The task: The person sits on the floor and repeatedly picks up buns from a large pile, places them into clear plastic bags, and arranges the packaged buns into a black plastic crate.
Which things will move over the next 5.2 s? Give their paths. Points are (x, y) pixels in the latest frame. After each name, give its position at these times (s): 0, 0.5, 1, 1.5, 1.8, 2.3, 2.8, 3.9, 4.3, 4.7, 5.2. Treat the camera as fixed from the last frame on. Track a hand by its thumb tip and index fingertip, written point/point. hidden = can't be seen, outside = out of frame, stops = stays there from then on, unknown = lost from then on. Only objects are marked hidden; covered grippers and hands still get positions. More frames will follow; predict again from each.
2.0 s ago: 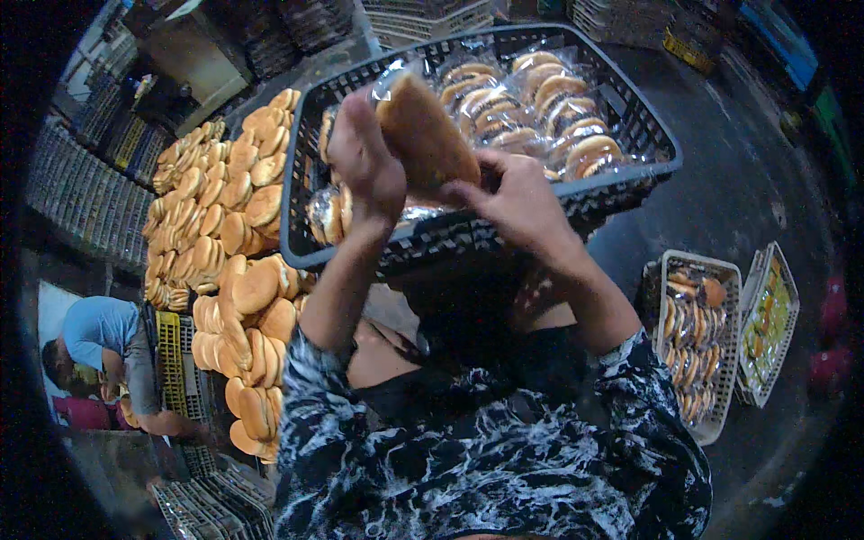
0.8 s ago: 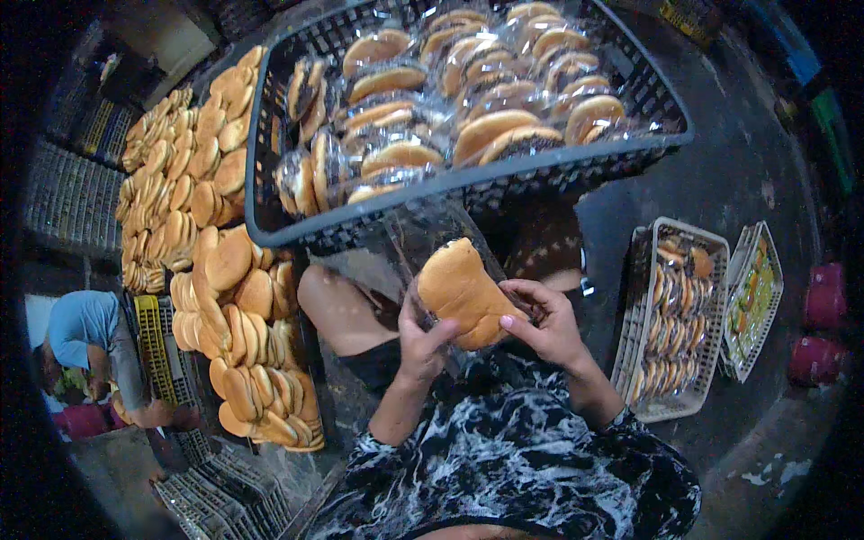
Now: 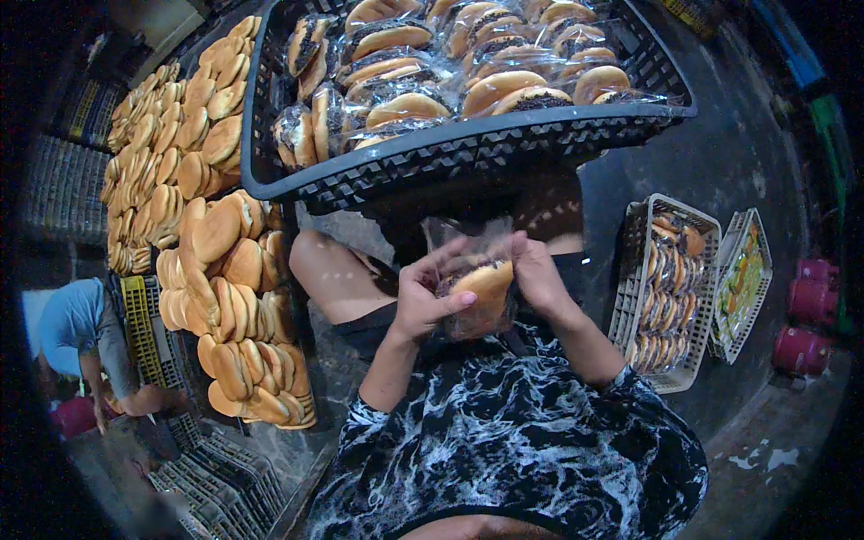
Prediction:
bagged bun: (477, 290) (489, 294) (471, 285) (484, 267) (547, 277) (506, 268) (504, 260) outside (364, 14) (364, 14) hidden
bagged bun: (513, 62) (513, 62) (513, 62) (513, 62) (513, 62) (513, 62) (513, 62) (507, 59) (502, 85) (512, 309) (486, 302)
left hand: (472, 292)/(469, 248) (483, 267)/(471, 253) (462, 271)/(452, 269) (490, 271)/(482, 248) (554, 289)/(537, 261) (515, 282)/(497, 258) (512, 271)/(500, 245) (384, 2)/outside (447, 139)/(475, 83) (509, 332)/(487, 269) (454, 295)/(463, 237)
right hand: (499, 249)/(486, 258) (498, 257)/(499, 255) (489, 268)/(480, 258) (505, 274)/(517, 239) (573, 238)/(591, 233) (581, 266)/(583, 267) (492, 234)/(489, 222) (511, 50)/(524, 61) (576, 102)/(521, 80) (540, 255)/(543, 254) (529, 261)/(515, 276)

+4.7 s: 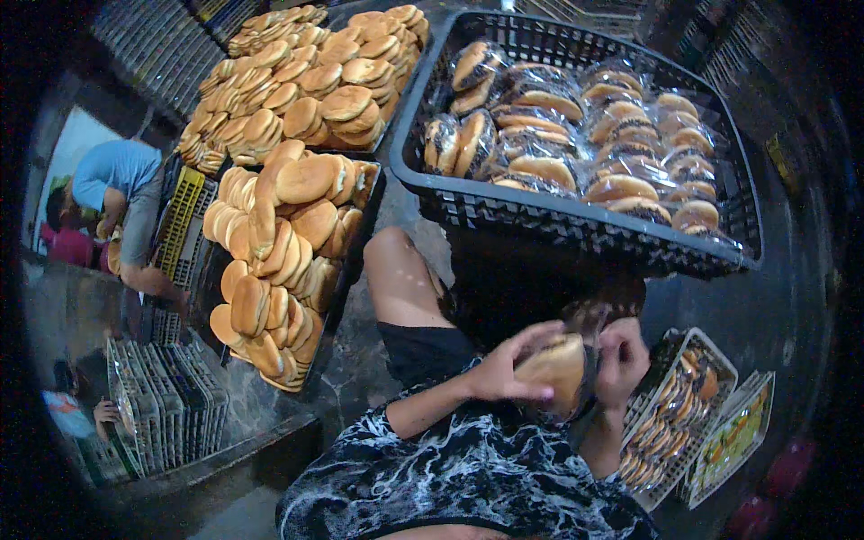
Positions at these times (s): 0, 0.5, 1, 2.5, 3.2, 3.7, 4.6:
bagged bun: (553, 374) (539, 358) (526, 380) (564, 328) (532, 326) (528, 332) (543, 318)
left hand: (548, 390)/(554, 331) (525, 339)/(548, 297) (536, 339)/(534, 318) (556, 308)/(551, 293) (509, 302)/(511, 292) (504, 308)/(507, 299) (543, 324)/(534, 303)
right hand: (606, 336)/(605, 337) (596, 338)/(578, 346) (561, 326)/(558, 313) (620, 303)/(630, 291) (634, 309)/(635, 307) (632, 312)/(631, 308) (572, 326)/(562, 307)

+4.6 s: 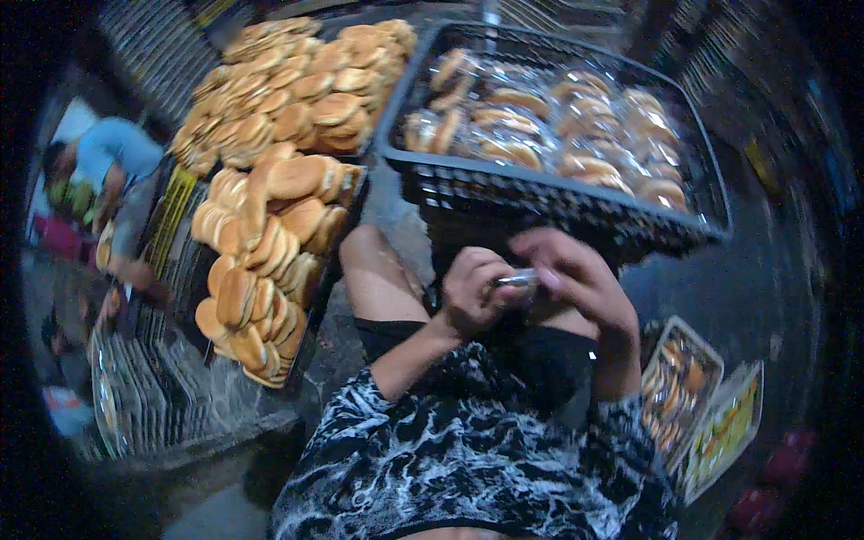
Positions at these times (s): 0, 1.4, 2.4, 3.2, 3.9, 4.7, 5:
black plastic crate: (556, 135) (560, 124) (563, 124) (556, 122) (574, 125) stops
bagged bun: (517, 286) (559, 63) stops
bagged bun: (601, 184) (601, 184) (601, 184) (601, 184) (588, 182) (557, 303) (554, 285)
left hand: (517, 288)/(507, 271) (454, 134)/(424, 154) (400, 117)/(398, 119) (396, 126)/(397, 118) (603, 184)/(609, 173) (546, 318)/(554, 262) (529, 301)/(532, 244)
right hand: (544, 282)/(534, 270) (721, 226)/(733, 221) (709, 244)/(707, 242) (710, 228)/(709, 226) (648, 282)/(662, 273) (599, 281)/(595, 279) (585, 292)/(571, 304)

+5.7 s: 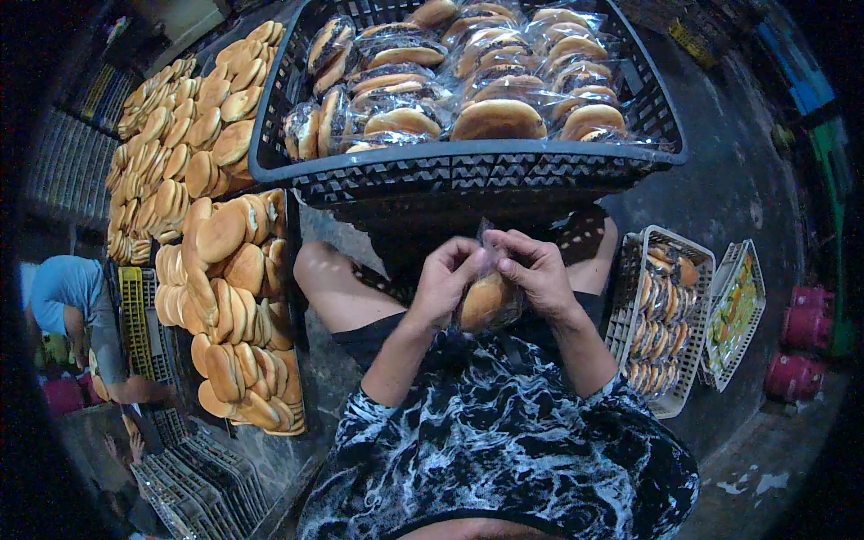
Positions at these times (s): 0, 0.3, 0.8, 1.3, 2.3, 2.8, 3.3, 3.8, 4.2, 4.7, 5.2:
bagged bun: (485, 300) (497, 308) (464, 320) (539, 289) (532, 281) (505, 191) (481, 143) (486, 139) stops
bagged bun: (498, 120) (498, 120) (498, 120) (498, 120) (498, 120) (498, 120) (493, 113) (494, 91) (490, 255) (501, 310) (501, 306)
left hand: (482, 247)/(483, 255) (479, 262)/(469, 250) (463, 276)/(465, 284) (540, 274)/(539, 265) (537, 279)/(528, 265) (485, 182)/(478, 156) (542, 157)/(513, 147) (547, 153)/(500, 116) (499, 288)/(476, 230) (484, 300)/(487, 249) (478, 285)/(483, 282)
right hand: (495, 260)/(493, 255) (492, 255)/(491, 248) (478, 297)/(478, 272) (573, 277)/(590, 251) (574, 280)/(555, 262) (504, 218)/(507, 190) (524, 118)/(518, 100) (539, 88)/(539, 54) (538, 253)/(535, 234) (539, 261)/(522, 281) (503, 272)/(499, 264)

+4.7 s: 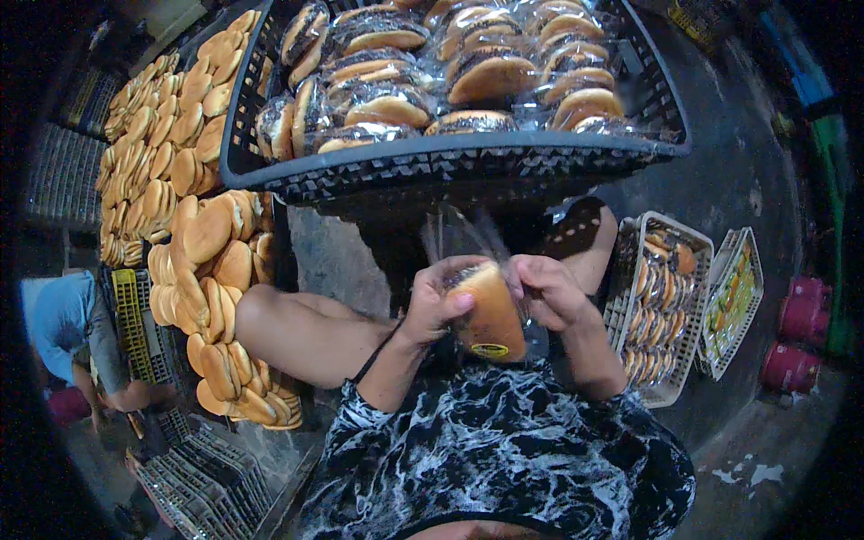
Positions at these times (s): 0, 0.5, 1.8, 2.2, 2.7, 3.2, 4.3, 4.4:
bagged bun: (487, 313) (486, 311) (550, 269) (510, 272) (534, 256) (512, 199) (490, 104) (488, 98)
bagged bun: (493, 80) (493, 80) (493, 80) (493, 80) (493, 80) (493, 80) (518, 137) (502, 236)
left hand: (469, 303)/(474, 246) (462, 289)/(468, 285) (532, 264)/(531, 252) (476, 238)/(482, 237) (524, 254)/(515, 240) (478, 180)/(475, 171) (527, 175)/(497, 113) (509, 286)/(490, 205)
right hand: (528, 262)/(510, 283) (489, 275)/(485, 266) (554, 266)/(564, 244) (569, 277)/(570, 278) (574, 268)/(558, 263) (491, 214)/(492, 198) (599, 175)/(620, 92) (552, 230)/(538, 205)

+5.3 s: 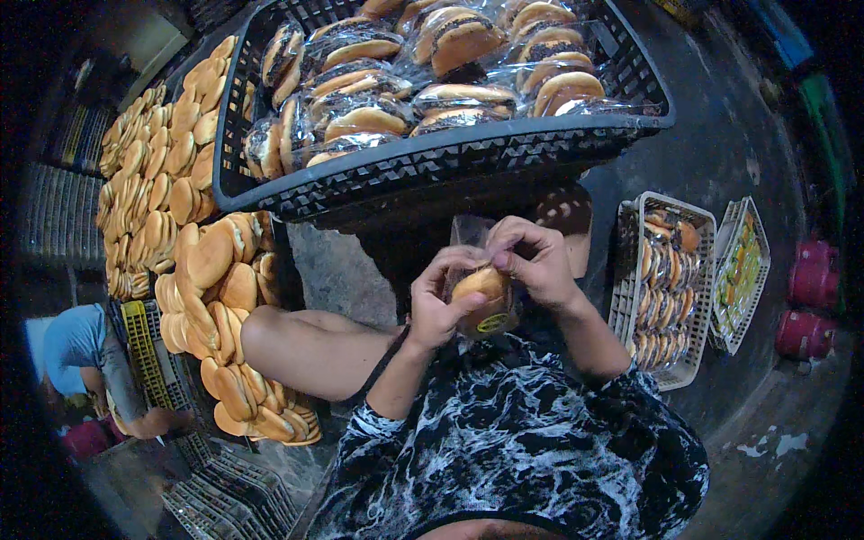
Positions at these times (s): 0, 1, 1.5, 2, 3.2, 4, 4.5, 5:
bagged bun: (482, 297) (459, 314) (534, 284) (505, 265) (471, 48) (463, 70) stops
bagged bun: (464, 45) (464, 45) (464, 45) (464, 45) hidden (498, 206) (483, 283) (477, 304)
left hand: (477, 285)/(473, 259) (454, 260)/(456, 268) (518, 273)/(520, 259) (490, 245)/(485, 242) (490, 41)/(476, 17) (474, 213)/(439, 137) (460, 286)/(461, 226) (462, 291)/(465, 267)
right hand: (492, 263)/(488, 248) (467, 304)/(474, 274) (591, 231)/(600, 226) (585, 294)/(589, 296) outside (539, 184)/(537, 147) (527, 243)/(514, 260) (485, 267)/(483, 256)

